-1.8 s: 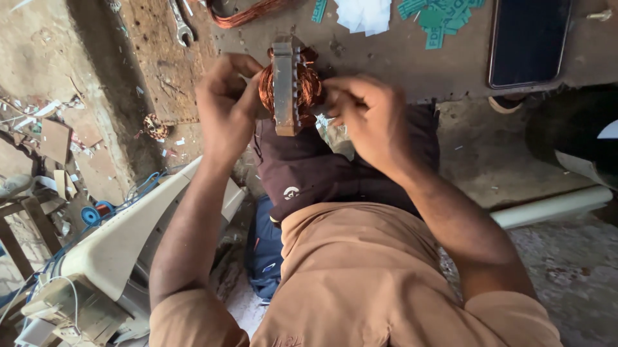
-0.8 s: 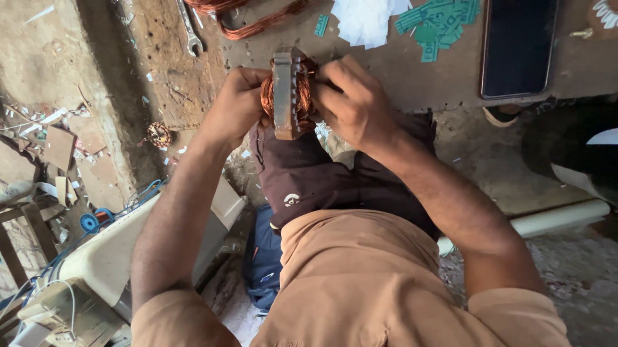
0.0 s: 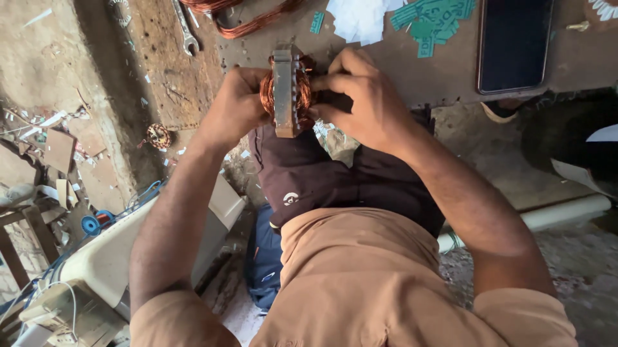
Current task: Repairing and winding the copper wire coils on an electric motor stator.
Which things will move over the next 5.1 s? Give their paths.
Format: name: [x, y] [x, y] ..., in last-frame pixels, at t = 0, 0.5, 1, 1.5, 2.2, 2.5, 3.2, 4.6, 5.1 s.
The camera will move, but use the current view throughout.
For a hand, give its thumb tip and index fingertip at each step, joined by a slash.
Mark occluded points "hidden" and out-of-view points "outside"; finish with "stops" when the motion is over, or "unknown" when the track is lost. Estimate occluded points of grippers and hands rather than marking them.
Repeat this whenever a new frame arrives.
left hand: [289, 88]/[296, 93] [288, 94]/[290, 96] [289, 88]/[287, 65] [284, 90]/[288, 73] [281, 89]/[286, 73] [275, 75]/[277, 75] [288, 81]/[292, 66] [281, 105]/[287, 101] [292, 93]/[289, 76]
right hand: [317, 113]/[316, 87] [333, 94]/[321, 82] [323, 91]/[316, 73] [316, 79]/[318, 70] [313, 90]/[316, 71] [310, 90]/[314, 74] [312, 88]/[319, 82] [322, 116]/[326, 89] [322, 88]/[319, 75]

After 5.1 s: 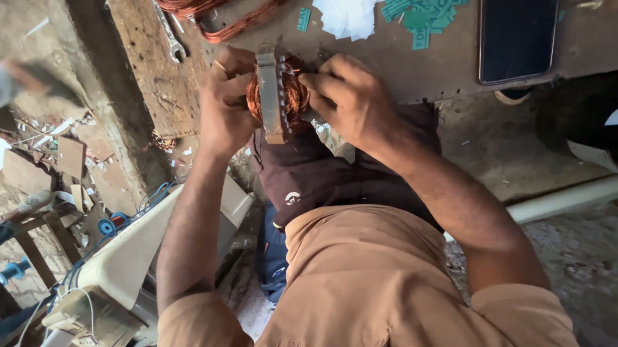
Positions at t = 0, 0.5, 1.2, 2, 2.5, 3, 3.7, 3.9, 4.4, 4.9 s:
small white insulation paper piece: hidden hidden hidden hidden hidden [326, 88] [323, 169] [322, 174] [316, 87] [307, 71]
left hand: [279, 98]/[274, 81] [267, 95]/[271, 84] [268, 92]/[270, 85] [275, 76]/[265, 39] [288, 89]/[270, 44] [271, 85]/[251, 38] [312, 173]/[309, 160] [317, 184]/[312, 170] [183, 105]/[191, 106] [284, 74]/[274, 41]
right hand: [309, 89]/[305, 77] [307, 79]/[306, 70] [298, 101]/[301, 74] [301, 97]/[307, 71] [309, 94]/[311, 79] [326, 130]/[330, 99] [327, 177]/[324, 157] [330, 176]/[330, 163] [326, 92]/[326, 85] [312, 84]/[312, 73]

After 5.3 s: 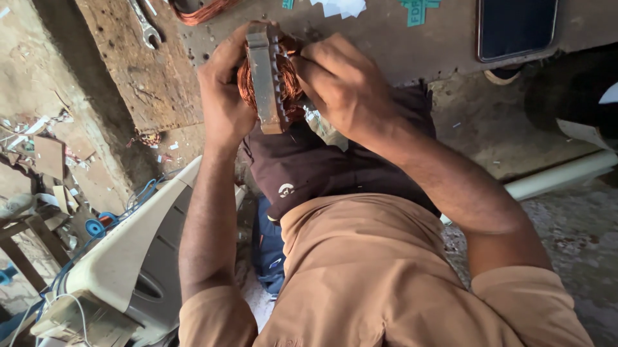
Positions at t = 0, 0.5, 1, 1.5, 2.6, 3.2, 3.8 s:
motor stator with copper coils: [267, 79] [267, 76] [266, 79] [266, 82] [266, 78] [269, 74] [280, 71]
left hand: [269, 61]/[260, 24] [265, 68]/[261, 26] [274, 64]/[261, 24] [272, 65]/[262, 28] [259, 66]/[242, 19] [235, 48]/[243, 35] [257, 23]/[257, 50]
right hand: [300, 74]/[294, 58] [295, 68]/[296, 57] [297, 71]/[306, 48] [298, 73]/[302, 64] [304, 65]/[307, 44] [268, 140]/[268, 115] [269, 116]/[262, 107]

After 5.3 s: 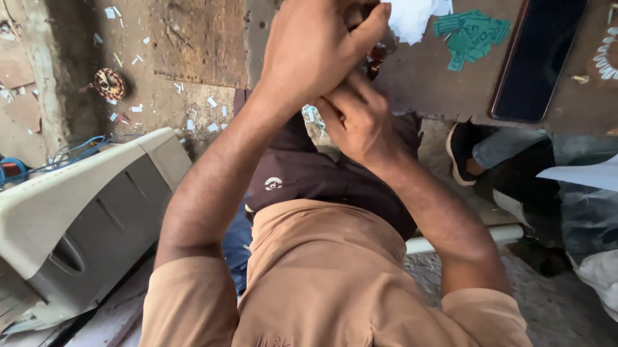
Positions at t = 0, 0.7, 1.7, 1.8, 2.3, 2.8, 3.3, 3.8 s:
motor stator with copper coils: [369, 46] [362, 52] [324, 65] [318, 63] [355, 57] [374, 60] [381, 49] [386, 52]
left hand: [383, 8]/[361, 12] [378, 15]/[355, 17] [315, 34]/[301, 7] [315, 85]/[271, 31] [365, 37]/outside [392, 45]/[393, 20] [391, 34]/[391, 20] [404, 35]/[401, 23]
right hand: [313, 96]/[320, 87] [315, 110]/[322, 90] [330, 120]/[343, 101] [317, 126]/[331, 110] [353, 101]/[344, 92] [351, 106]/[342, 104] [336, 93]/[351, 93] [355, 98]/[347, 91]

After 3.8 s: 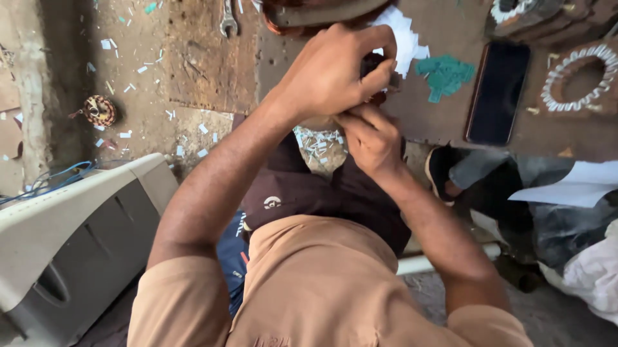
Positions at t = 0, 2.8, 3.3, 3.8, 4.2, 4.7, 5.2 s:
motor stator with copper coils: [373, 75] hidden [354, 73] [354, 73] [364, 67] [349, 72] [346, 83]
right hand: [345, 115]/[339, 109] [358, 111]/[358, 105] [318, 104]/[325, 94] [338, 107]/[337, 97] [348, 121]/[354, 98] [343, 123]/[356, 102] [343, 126]/[356, 120]

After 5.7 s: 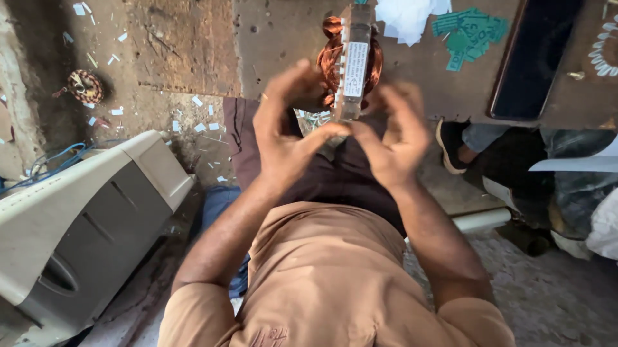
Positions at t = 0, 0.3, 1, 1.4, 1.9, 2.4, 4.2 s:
motor stator with copper coils: [353, 64] [359, 58] [358, 59] [352, 76] [347, 72] [349, 72] [455, 156]
left hand: [340, 124]/[302, 68] [329, 70]/[315, 7] [331, 109]/[327, 90] [330, 76]/[330, 82] [329, 58]/[331, 80] [332, 61]/[329, 81] [396, 189]/[379, 195]
right hand: [353, 117]/[374, 87] [411, 61]/outside [369, 105]/[373, 97] [389, 75]/[375, 73] [374, 96]/[378, 59] [369, 95]/[378, 55] [518, 204]/[548, 195]

